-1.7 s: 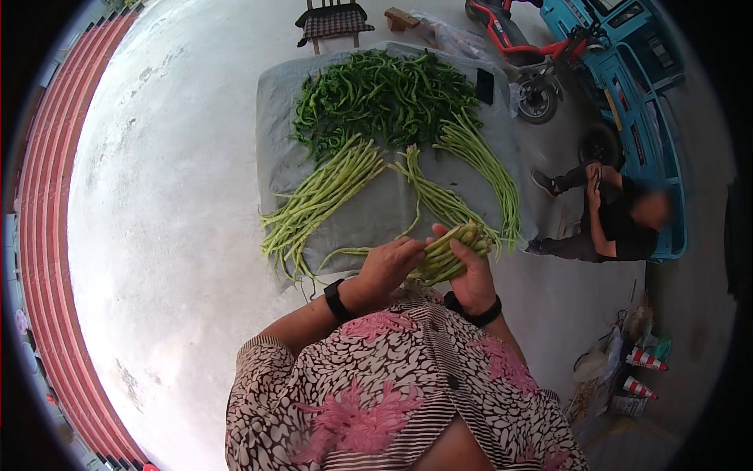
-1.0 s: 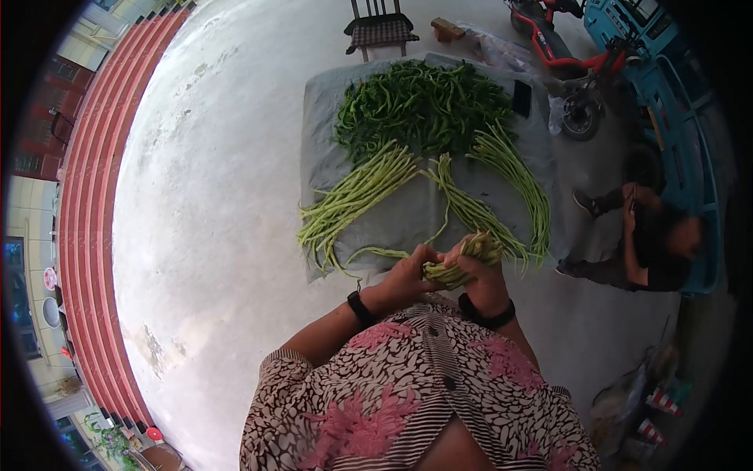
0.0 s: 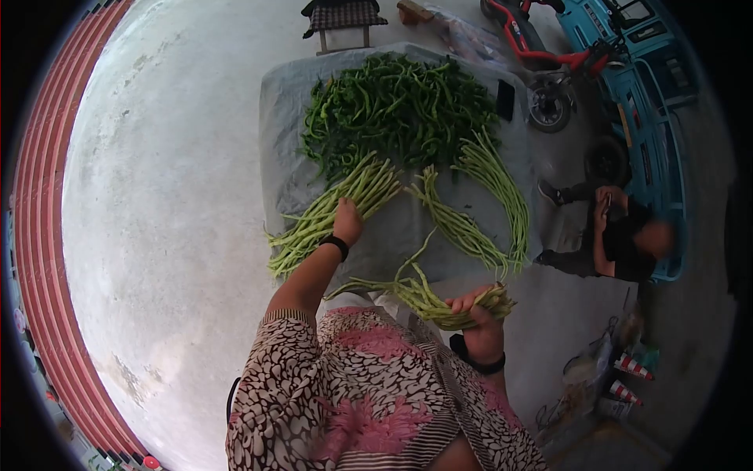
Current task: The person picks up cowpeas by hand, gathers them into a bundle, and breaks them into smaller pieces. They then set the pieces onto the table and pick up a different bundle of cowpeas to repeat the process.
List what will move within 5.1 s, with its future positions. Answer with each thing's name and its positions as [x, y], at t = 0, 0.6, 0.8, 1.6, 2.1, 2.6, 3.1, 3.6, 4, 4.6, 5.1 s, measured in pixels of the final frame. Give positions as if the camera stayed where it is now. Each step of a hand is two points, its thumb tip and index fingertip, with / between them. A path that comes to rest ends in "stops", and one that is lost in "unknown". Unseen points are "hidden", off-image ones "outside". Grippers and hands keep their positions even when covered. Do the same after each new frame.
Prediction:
bundle of long green cowpeas: [453, 312] [515, 354] [514, 356] [452, 334] [457, 351] [443, 354] [453, 389] [486, 394] [482, 388] [456, 305] [501, 233]
left hand: [358, 215]/[353, 201] [413, 264]/[413, 243] [426, 280]/[432, 261] [358, 268]/[359, 262] [326, 246]/[333, 239] [339, 211]/[334, 206] [400, 252]/[392, 250] [434, 281]/[448, 257] [471, 307]/[471, 235] [456, 245]/[455, 231] [535, 229]/[541, 228]
right hand: [475, 308]/[477, 297] [470, 268]/[470, 258] [466, 253]/[456, 242] [468, 290]/[472, 280] [488, 312]/[494, 301] [479, 314]/[484, 300] [471, 288]/[470, 269] [467, 275]/[462, 260] [462, 279]/[461, 262] [452, 275]/[484, 201] [428, 228]/[478, 195]

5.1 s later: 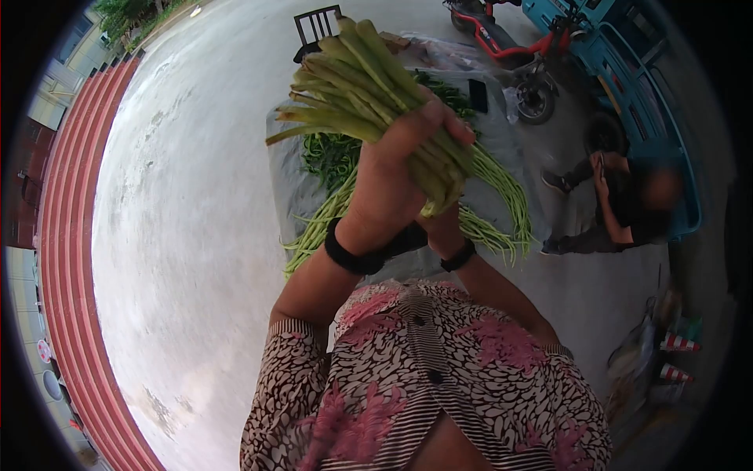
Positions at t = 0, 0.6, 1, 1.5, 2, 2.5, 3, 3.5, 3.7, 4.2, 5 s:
bundle of long green cowpeas: [394, 124] [387, 220] [440, 242] [443, 219] [452, 210] stops
bundle of long green cowpeas: hidden hidden hidden hidden hidden [342, 247] [399, 274] [418, 268] [417, 277] [403, 268] [398, 274]
left hand: [424, 105]/[441, 110] [345, 188]/[356, 191] [426, 214]/[431, 218] [428, 191]/[423, 199] [347, 265]/[345, 256] [361, 243]/[355, 237] [416, 278]/[411, 272] [390, 284]/[385, 280] [351, 290]/[346, 289] [360, 277]/[362, 258] [355, 274]/[354, 267]
right hand: [399, 204]/[437, 157] [455, 275]/[461, 252] [498, 304]/[505, 281] [490, 268]/[496, 245] [468, 329]/[473, 318] [435, 290]/[437, 283] [450, 220]/[431, 227] [475, 223]/[465, 228] [495, 234]/[486, 234] [455, 250]/[446, 252] [439, 261]/[431, 264]

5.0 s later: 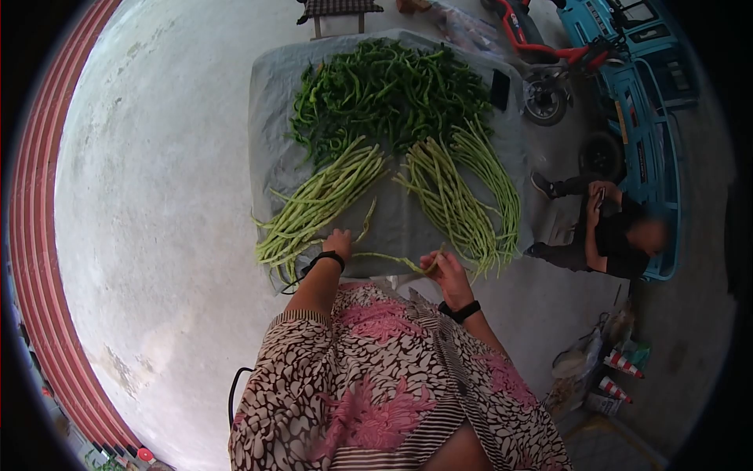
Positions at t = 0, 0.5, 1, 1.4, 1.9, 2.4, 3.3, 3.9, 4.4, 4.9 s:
bundle of long green cowpeas: [400, 260] [412, 281] [425, 265] [410, 263] [408, 268] [409, 272] [414, 266] [425, 258] [421, 274] [422, 277]
left hand: [346, 245]/[345, 238] [390, 260]/[396, 243] [408, 277]/[418, 263] [363, 273]/[365, 264] [347, 214]/[351, 200] [367, 218]/[362, 212] [426, 271]/[426, 258] [303, 260]/[300, 260] [347, 206]/[350, 194] [342, 208]/[342, 200]
right hand: [441, 255]/[432, 256] [446, 249]/[435, 249] [461, 238]/[448, 235] [474, 242]/[462, 242] [456, 249]/[448, 249] [447, 251]/[443, 248] [444, 240]/[430, 247] [484, 242]/[473, 247] [470, 251]/[459, 257] [468, 258]/[457, 265]

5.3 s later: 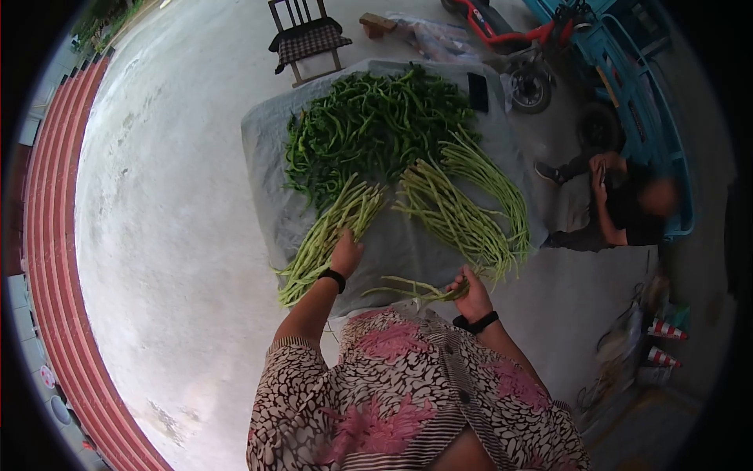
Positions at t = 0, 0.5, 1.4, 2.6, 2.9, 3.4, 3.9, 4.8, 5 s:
bundle of long green cowpeas: [431, 293] [429, 287] [432, 280] [470, 266] [478, 265] [440, 290] [438, 299] [476, 323] [476, 336]
left hand: [360, 243]/[353, 237] [410, 285]/[410, 277] [403, 280]/[404, 264] [316, 312]/[315, 305] [302, 330]/[294, 320] [346, 219]/[341, 206] [351, 238]/[348, 223] [449, 346]/[463, 331] [451, 348]/[457, 337]
right hand: [469, 267]/[462, 271] [445, 260]/[436, 253] [452, 255]/[446, 253] [546, 236]/[534, 241] [556, 240]/[546, 242] [496, 254]/[485, 261] [474, 269]/[471, 268] [490, 313]/[480, 303] [495, 326]/[485, 322]

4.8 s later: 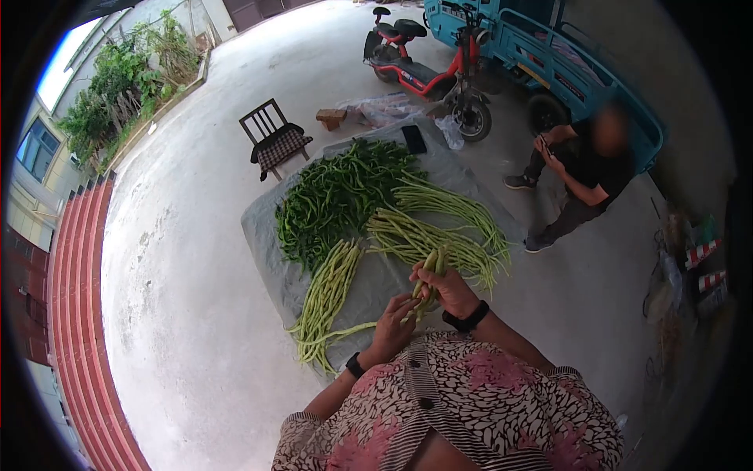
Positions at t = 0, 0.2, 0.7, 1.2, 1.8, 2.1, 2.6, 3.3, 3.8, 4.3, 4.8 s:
bundle of long green cowpeas: [424, 288] [427, 298] [441, 302] [469, 298] [439, 282] [410, 291] [409, 295] [407, 292] [415, 288] [427, 294] [392, 290]
left hand: [414, 320]/[419, 301] [417, 322]/[416, 308] [419, 337]/[418, 330] [397, 351]/[394, 343] [349, 353]/[346, 348] [350, 321]/[351, 308] [350, 305]/[346, 295] [366, 292]/[364, 292] [393, 312]/[393, 303] [363, 326]/[361, 324] [341, 306]/[340, 300]
right hand: [425, 271]/[418, 269] [428, 276]/[425, 281] [449, 281]/[441, 281] [524, 251]/[510, 260] [525, 225]/[511, 232] [468, 244]/[454, 255] [455, 253]/[443, 260] [422, 252]/[417, 247] [410, 264]/[408, 264] [432, 264]/[426, 268] [421, 263]/[415, 270]

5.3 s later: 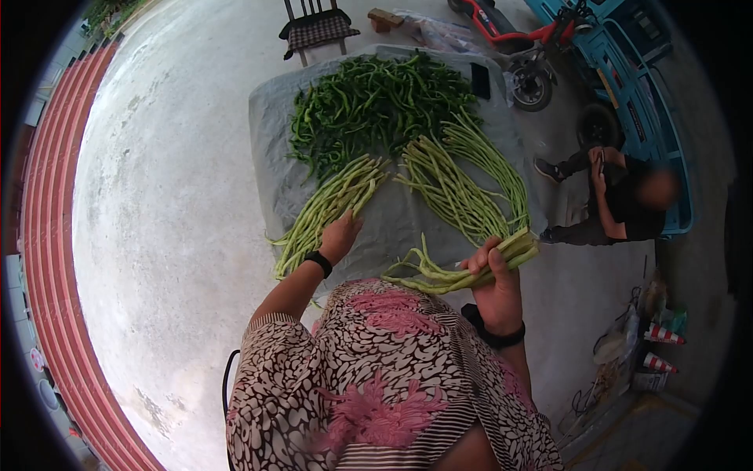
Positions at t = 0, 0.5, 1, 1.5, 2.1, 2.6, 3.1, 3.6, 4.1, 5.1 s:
left hand: [360, 224]/[352, 213] [422, 273]/[437, 242] [400, 260]/[406, 248] [355, 260]/[357, 254] [342, 235]/[344, 225] [372, 216]/[367, 206] [431, 269]/[441, 243] [414, 270]/[426, 257] [338, 254]/[344, 247] [354, 236]/[354, 228]
right hand: [497, 251]/[488, 243] [473, 251]/[466, 233] [473, 261]/[462, 259] [508, 271]/[498, 266] [505, 268]/[495, 264] [498, 263]/[489, 258] [494, 245]/[480, 226] [487, 254]/[479, 235] [500, 285]/[487, 273] [493, 269]/[484, 260]

